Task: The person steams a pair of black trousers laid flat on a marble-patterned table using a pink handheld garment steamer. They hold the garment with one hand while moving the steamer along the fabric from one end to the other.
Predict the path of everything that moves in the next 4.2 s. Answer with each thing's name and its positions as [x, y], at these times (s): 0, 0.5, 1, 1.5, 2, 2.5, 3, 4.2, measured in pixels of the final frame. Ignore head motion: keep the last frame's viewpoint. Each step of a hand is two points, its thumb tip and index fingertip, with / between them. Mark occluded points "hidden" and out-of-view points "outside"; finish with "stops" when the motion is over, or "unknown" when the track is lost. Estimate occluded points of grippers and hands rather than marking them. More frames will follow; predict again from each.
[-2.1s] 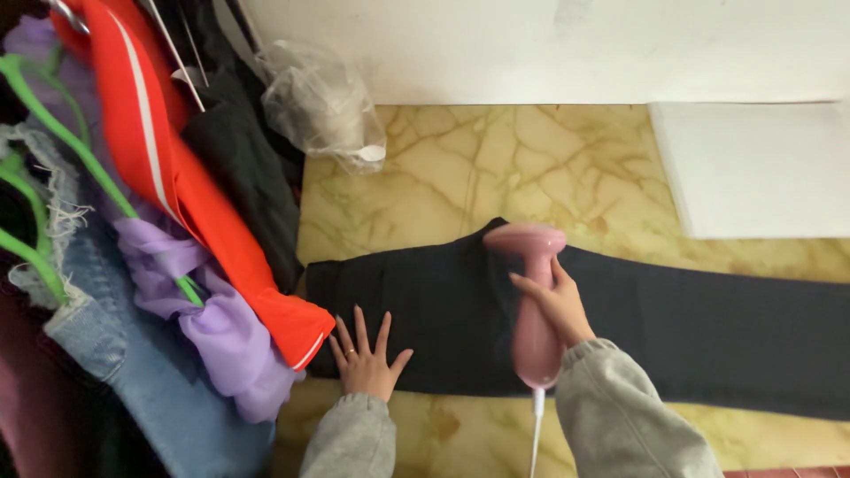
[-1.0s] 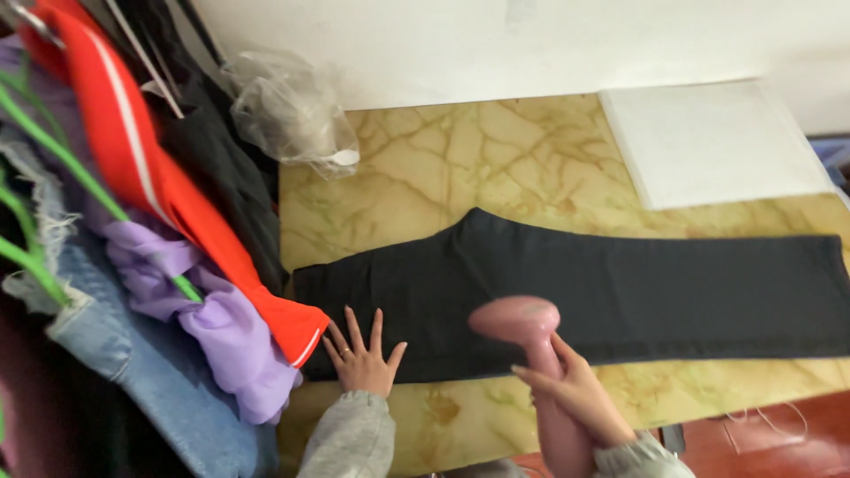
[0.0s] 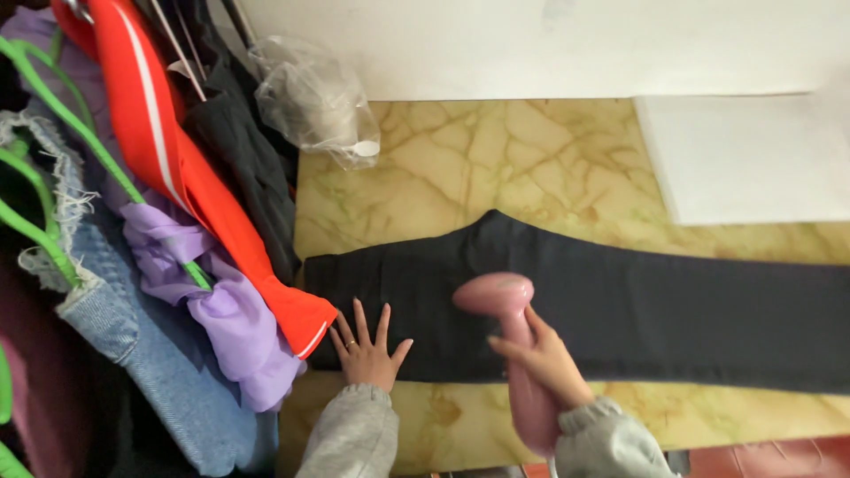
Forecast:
pink handheld garment steamer: [521, 348] [534, 447] [494, 350] [472, 294] [493, 386] [487, 419] [437, 307] [460, 420]
left hand: [410, 342]/[386, 304] [413, 340]/[391, 304] [401, 354]/[380, 319] [400, 360]/[378, 323] [400, 357]/[380, 322] [403, 354]/[381, 319] [398, 360]/[377, 324] [392, 351]/[384, 321]
right hand: [493, 341]/[507, 303] [507, 453]/[514, 417] [467, 343]/[478, 312] [447, 278]/[460, 263] [462, 380]/[480, 340] [460, 421]/[487, 365] [422, 297]/[448, 262] [441, 421]/[469, 376]

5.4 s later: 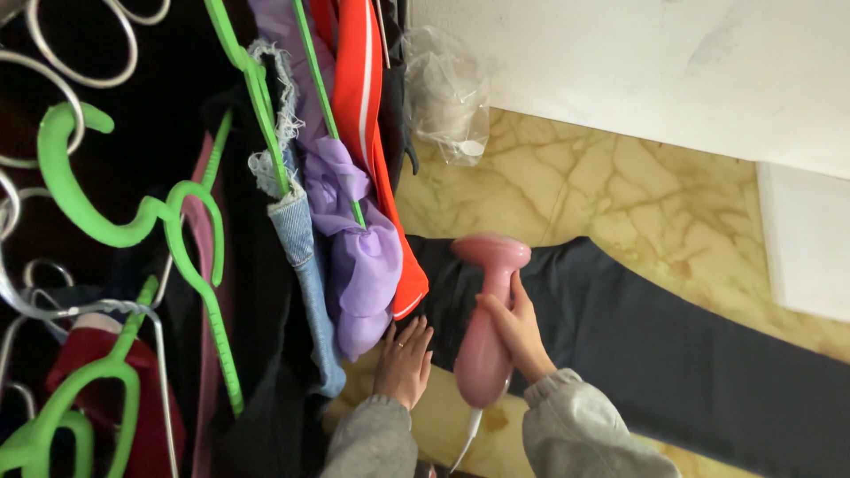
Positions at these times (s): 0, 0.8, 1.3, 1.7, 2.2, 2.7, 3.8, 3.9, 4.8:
pink handheld garment steamer: [491, 311] [486, 436] [468, 325] [453, 312] [474, 422] [445, 298] [463, 428] [488, 430] [549, 469]
left hand: [430, 351]/[432, 329] [427, 380]/[420, 341] [419, 419]/[412, 385] [407, 427]/[408, 393] [410, 424]/[410, 391] [408, 426]/[407, 391] [409, 422]/[407, 389] [409, 423]/[405, 391] outside/[558, 471]
right hand: [480, 296]/[489, 278] [469, 430]/[498, 375] [452, 316]/[484, 272] [437, 301]/[470, 263] [456, 418]/[481, 359] [430, 289]/[453, 245] [446, 432]/[475, 363] [472, 435]/[504, 374] outside/[558, 459]

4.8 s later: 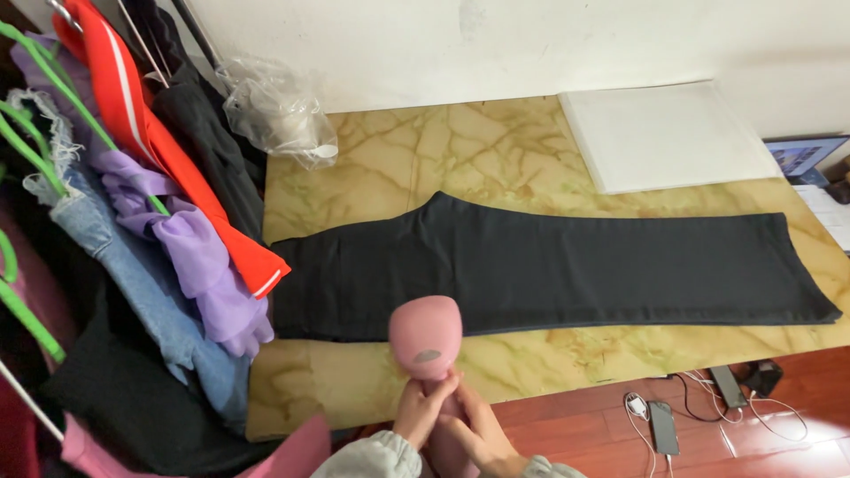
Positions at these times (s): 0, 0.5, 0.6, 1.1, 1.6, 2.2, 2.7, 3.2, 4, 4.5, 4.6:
pink handheld garment steamer: [436, 378] [358, 362] [333, 359] [306, 296] [298, 285] [299, 346] [314, 336] [350, 260] [346, 381] [373, 277] [379, 259]
left hand: [458, 375]/[450, 381] [379, 364]/[383, 371] [353, 360]/[355, 377] [321, 281]/[323, 298] [309, 262]/[309, 271] [309, 328]/[313, 338] [328, 324]/[330, 331] [361, 246]/[362, 255] [358, 362]/[357, 371] [383, 257]/[384, 267] [388, 242]/[389, 250]
right hand: [442, 415]/[441, 368] [482, 332]/[491, 306] [503, 319]/[523, 290] [524, 318]/[537, 294] [544, 309]/[549, 288] [557, 280]/[556, 267] [556, 280]/[556, 266] [557, 294]/[553, 275] [554, 287]/[551, 273] [593, 299]/[600, 282] [592, 303]/[598, 282]

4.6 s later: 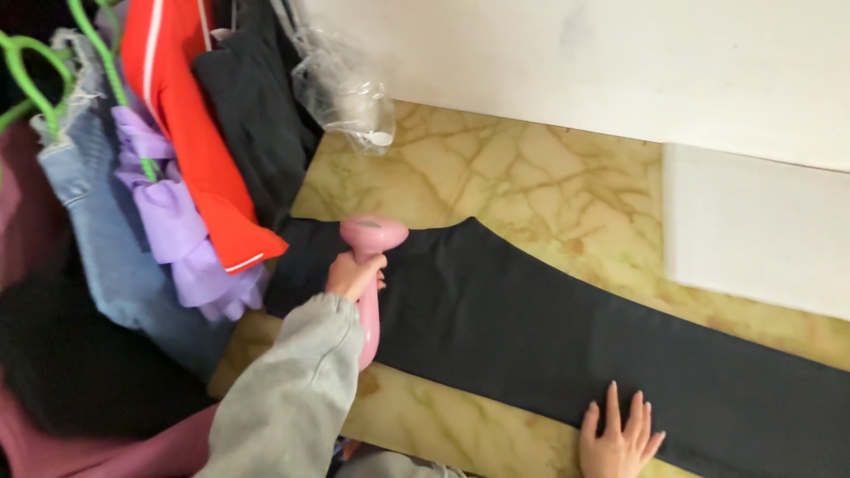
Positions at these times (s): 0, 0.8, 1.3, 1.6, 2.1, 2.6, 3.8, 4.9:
pink handheld garment steamer: [368, 276] [348, 349] [337, 387] [386, 308] [425, 290] [394, 369] [437, 320] [455, 341]
left hand: [381, 263]/[384, 269] [365, 335]/[365, 349] [355, 378]/[353, 396] [406, 292]/[404, 302] [442, 268]/[439, 278] [416, 354]/[415, 366] [456, 310]/[455, 316] [470, 329]/[471, 341]
right hand: [597, 405]/[613, 387] [595, 403]/[612, 385] [595, 405]/[611, 388] [595, 408]/[613, 390] [595, 411]/[613, 393] [593, 408]/[611, 389] [636, 399]/[636, 392] [693, 400]/[696, 425]

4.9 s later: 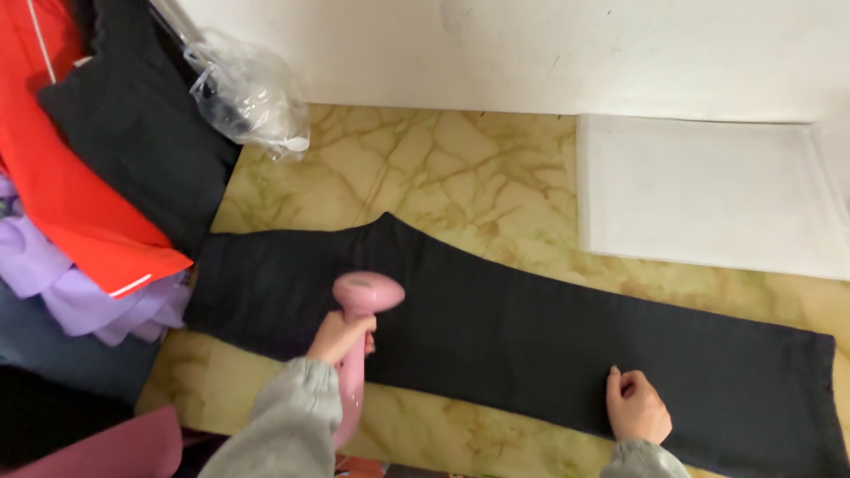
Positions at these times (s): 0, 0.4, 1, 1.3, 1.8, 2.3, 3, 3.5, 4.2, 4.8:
pink handheld garment steamer: [356, 340] [336, 424] [397, 308] [414, 286] [400, 348] [378, 420] [453, 307] [432, 374] [439, 376] [500, 330]
left hand: [371, 327]/[374, 338] [349, 426]/[351, 440] [412, 297]/[416, 308] [431, 268]/[429, 278] [416, 337]/[416, 352] [389, 430]/[390, 446] [471, 289]/[469, 297] [447, 369]/[449, 387] [454, 377]/[454, 398] [520, 312]/[518, 322]
right hand: [615, 371]/[619, 395] [620, 368]/[620, 395] [618, 373]/[619, 396] [616, 379]/[621, 403] [618, 376]/[622, 402] [617, 374]/[619, 399] [612, 379]/[618, 404] [615, 377]/[620, 405] [610, 376]/[617, 402] [621, 474]/[630, 449]

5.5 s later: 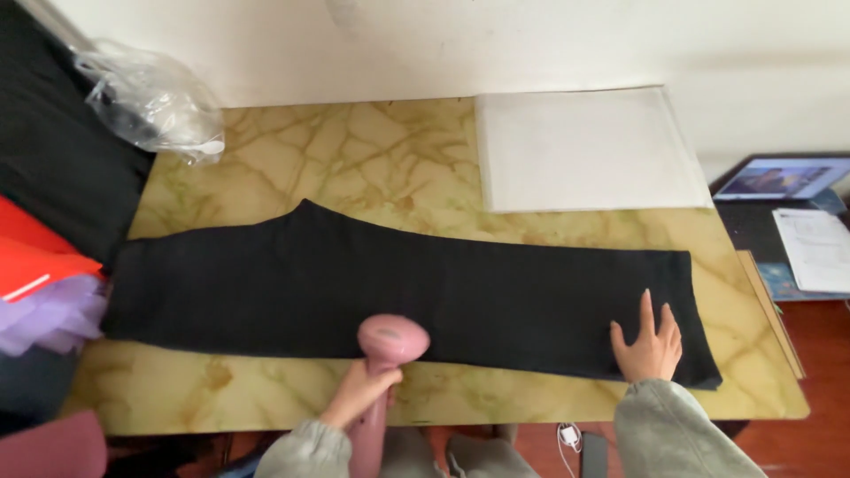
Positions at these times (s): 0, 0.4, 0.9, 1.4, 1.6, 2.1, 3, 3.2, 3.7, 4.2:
pink handheld garment steamer: [380, 385] [393, 394] [441, 285] [439, 327] [440, 380] [447, 398] [479, 329] [471, 372] [487, 369] [526, 291]
left hand: [396, 377]/[394, 391] [409, 389]/[412, 401] [455, 264]/[454, 274] [454, 305]/[453, 319] [452, 369]/[455, 390] [461, 386]/[462, 401] [492, 314]/[492, 328] [484, 365]/[486, 387] [499, 364]/[503, 384] [540, 270]/[538, 280]
right hand: [615, 325]/[647, 293] [618, 332]/[635, 304] [629, 338]/[639, 309] [632, 340]/[641, 313] stops

